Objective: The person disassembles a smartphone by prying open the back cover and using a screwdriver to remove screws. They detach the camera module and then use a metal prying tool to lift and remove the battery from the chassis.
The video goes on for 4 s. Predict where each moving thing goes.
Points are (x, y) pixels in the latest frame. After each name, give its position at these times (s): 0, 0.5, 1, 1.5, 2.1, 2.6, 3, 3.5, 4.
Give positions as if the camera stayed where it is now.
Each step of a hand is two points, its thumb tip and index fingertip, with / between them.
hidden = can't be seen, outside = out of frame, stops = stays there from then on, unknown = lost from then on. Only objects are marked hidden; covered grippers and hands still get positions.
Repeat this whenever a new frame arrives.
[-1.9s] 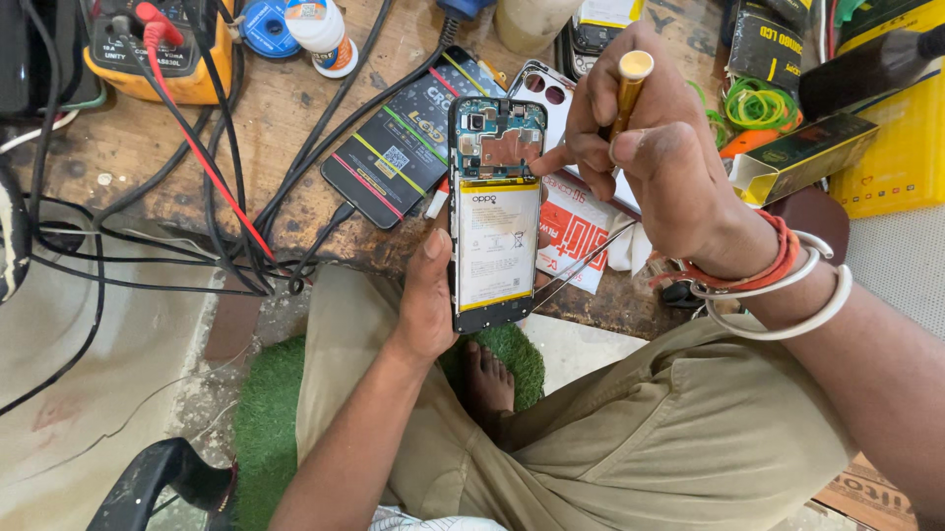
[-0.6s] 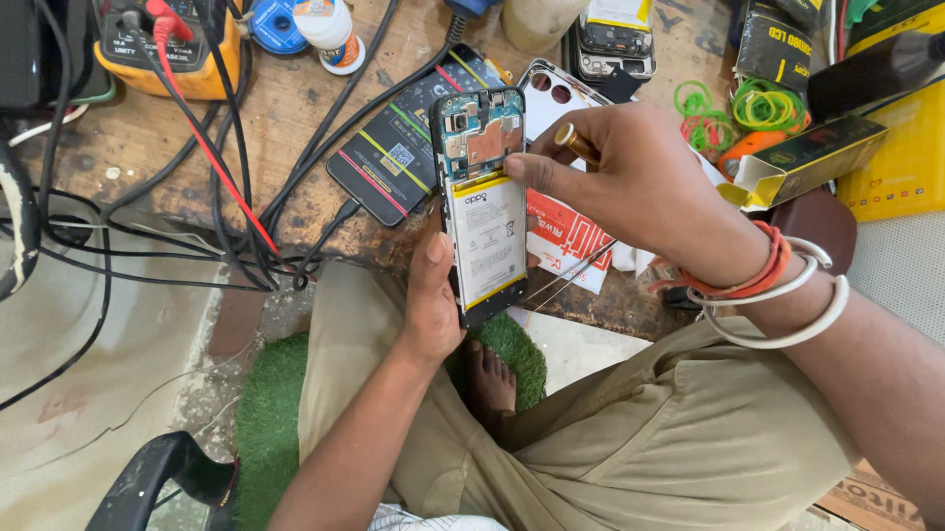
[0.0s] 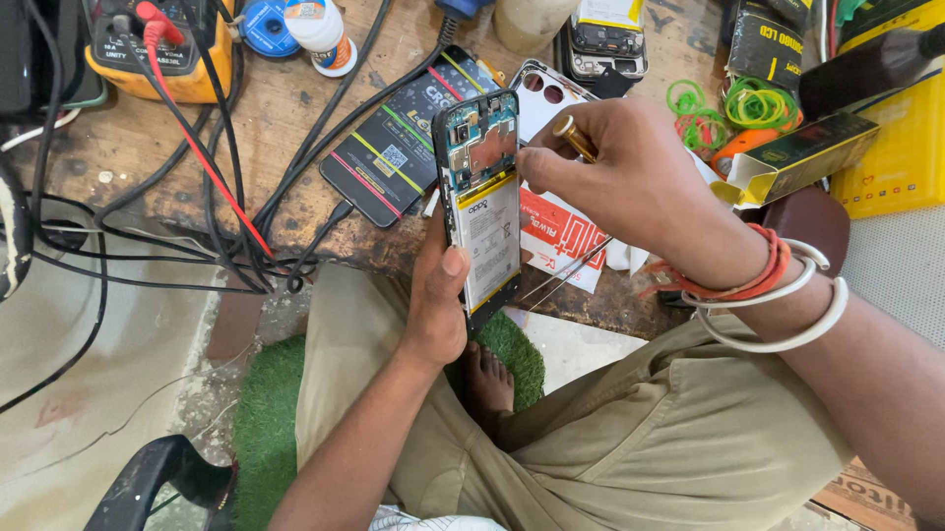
opened smartphone chassis: (481, 207) (483, 207) (450, 201) (388, 194) (409, 198) (436, 201) (430, 201) (418, 194) (366, 222)
white and yellow phone battery: (489, 239) (490, 239) (462, 231) (408, 226) (423, 232) (444, 231) (440, 231) (432, 229) (436, 266)
gold screwdriver: (579, 142) (579, 140) (591, 117) hidden (718, 46) (653, 85) stops
metal tweezers: (567, 271) (567, 271) (567, 271) (567, 271) (567, 271) (567, 271) (521, 297) hidden (563, 467)
left hand: (450, 256)/(482, 171) (450, 243)/(479, 174) (405, 214)/(472, 166) (314, 216)/(410, 152) (343, 213)/(434, 152) (374, 208)/(458, 154) (365, 210)/(447, 155) (338, 214)/(437, 149) (305, 344)/(444, 178)
right hand: (531, 162)/(543, 169) (529, 164)/(547, 163) (542, 131)/(540, 138) (526, 286)/(491, 267) (733, 47)/(743, 64) (663, 135)/(662, 120) (581, 266)/(573, 251) (619, 280)/(641, 217) (577, 410)/(668, 378)

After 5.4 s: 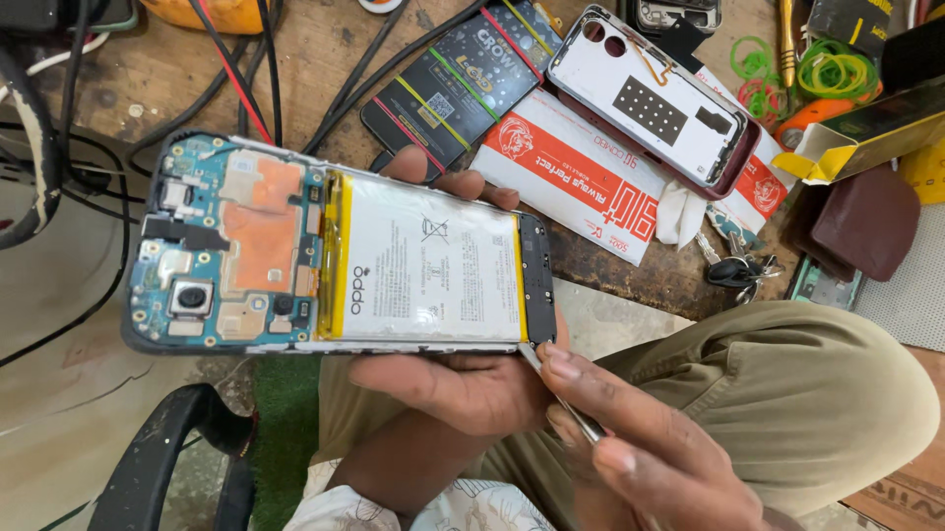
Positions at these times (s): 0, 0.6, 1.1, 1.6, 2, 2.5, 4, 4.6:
opened smartphone chassis: (343, 254) (416, 169) (260, 233) (287, 244) (266, 279) (361, 213) (326, 246) (326, 214)
white and yellow phone battery: (425, 261) (466, 221) (393, 259) (426, 262) (383, 273) (476, 251) (426, 259) (437, 244)
metal tweezers: (583, 420) (588, 382) (559, 371) (586, 367) (587, 371) (606, 369) (593, 367) (600, 369)
left hand: (323, 381)/(383, 181) (330, 265)/(500, 159) (237, 373)/(404, 138) (334, 411)/(435, 137) (288, 428)/(343, 184) (375, 394)/(445, 157) (373, 384)/(358, 187) (401, 363)/(387, 161)
right hand: (601, 450)/(617, 409) (609, 393)/(630, 354) (569, 384)/(595, 356) (581, 379)/(607, 353) (573, 379)/(602, 355) (583, 379)/(603, 349) (584, 379)/(611, 358) (579, 385)/(618, 354)

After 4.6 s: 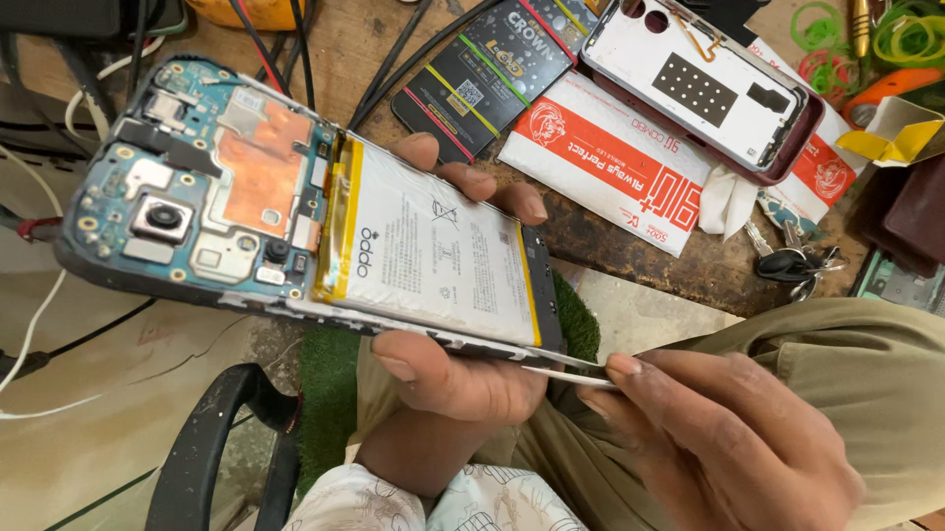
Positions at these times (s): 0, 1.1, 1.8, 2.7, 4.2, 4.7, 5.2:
opened smartphone chassis: (317, 218) (376, 247) (399, 160) (511, 137) (481, 119) (460, 149) (414, 124)
white and yellow phone battery: (431, 245) (478, 264) (474, 199) (550, 176) (531, 147) (569, 122) (657, 43)
metal tweezers: (598, 376) (619, 370) (624, 344) (817, 70) (881, 31) stops
short orange flex cable: hidden hidden hidden hidden hidden (467, 177) (420, 152)
left hand: (378, 369)/(389, 160) (491, 359)/(447, 184) (483, 249)/(460, 131) (539, 205)/(529, 98) (525, 211)/(515, 114) (454, 220)/(508, 126) (395, 195)/(461, 82)
right hand: (594, 386)/(633, 356) (611, 380)/(649, 362) (627, 361)/(655, 326) (813, 32)/(848, 7) (545, 249)/(568, 96) (603, 157)/(613, 153) (720, 45)/(672, 58)

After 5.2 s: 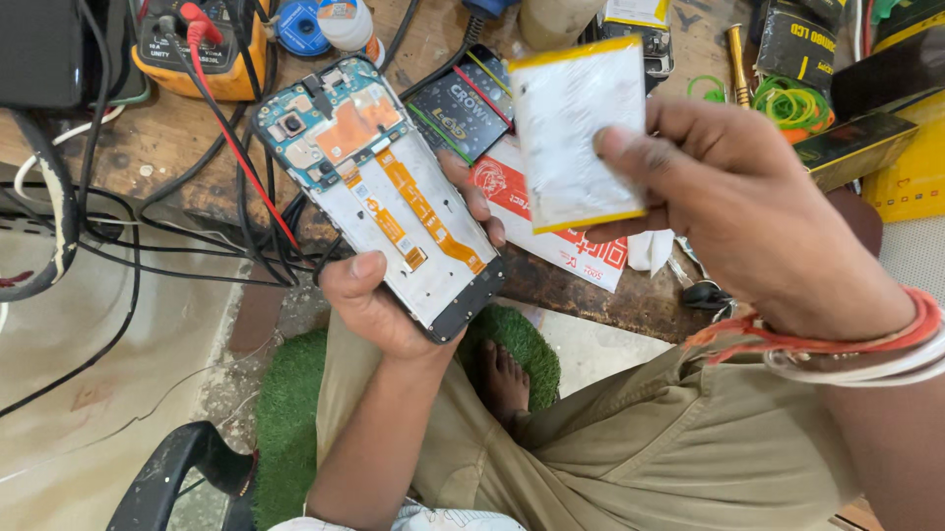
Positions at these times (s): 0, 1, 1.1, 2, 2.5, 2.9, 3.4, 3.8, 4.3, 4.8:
opened smartphone chassis: (381, 199) (425, 193) (428, 190) (485, 217) (541, 250) (546, 255) (511, 240) (512, 240) (527, 245) (529, 247)
white and yellow phone battery: (580, 136) (647, 130) (632, 141) (641, 149) stops
short orange flex cable: (387, 223) (427, 215) (430, 211) (473, 232) (528, 259) (539, 267) (501, 247) (503, 248) (516, 253) (517, 253)
left hand: (366, 262)/(422, 163) (417, 244)/(466, 158) (417, 244)/(468, 159) (451, 255)/(531, 176) (476, 240)/(580, 237) (487, 247)/(582, 237) (448, 232)/(512, 219) (449, 232)/(544, 213) (468, 239)/(529, 230) (467, 240)/(563, 234)
right hand: (627, 141)/(593, 146) (665, 160)/(653, 98) (639, 194)/(652, 107) (623, 165)/(643, 116) (708, 248)/(659, 188) (674, 249)/(630, 172) (535, 227)/(529, 174) (528, 218)/(518, 170) (538, 226)/(528, 178) (539, 224)/(539, 190)

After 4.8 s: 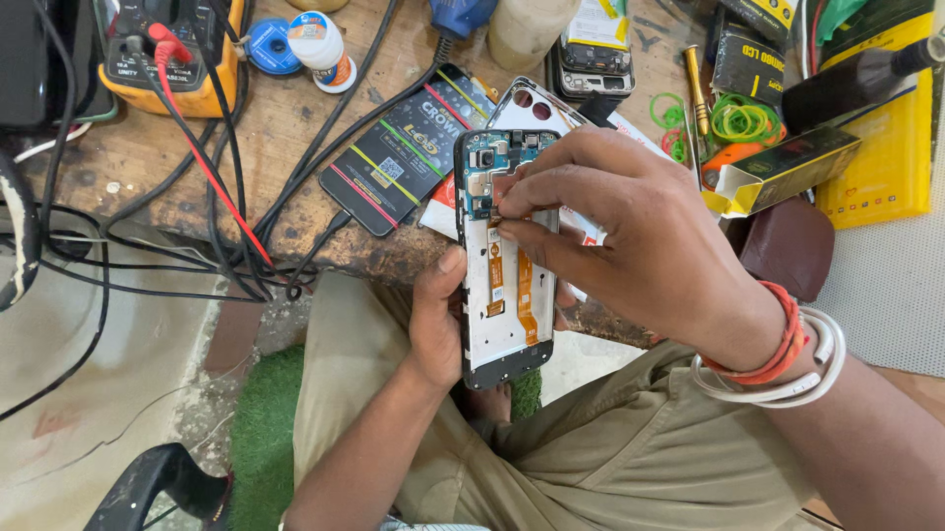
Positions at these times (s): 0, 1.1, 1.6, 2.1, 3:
opened smartphone chassis: (506, 260) (396, 203) (385, 197) (397, 193) (389, 209)
short orange flex cable: (495, 265) (392, 218) (402, 222) (444, 214) hidden
left hand: (445, 253)/(540, 246) (328, 218)/(403, 144) (350, 253)/(397, 141) (358, 264)/(428, 148) (445, 255)/(395, 240)
right hand: (514, 238)/(514, 206) (484, 311)/(514, 235) (466, 333)/(458, 249) (478, 341)/(460, 257) (479, 335)/(485, 232)

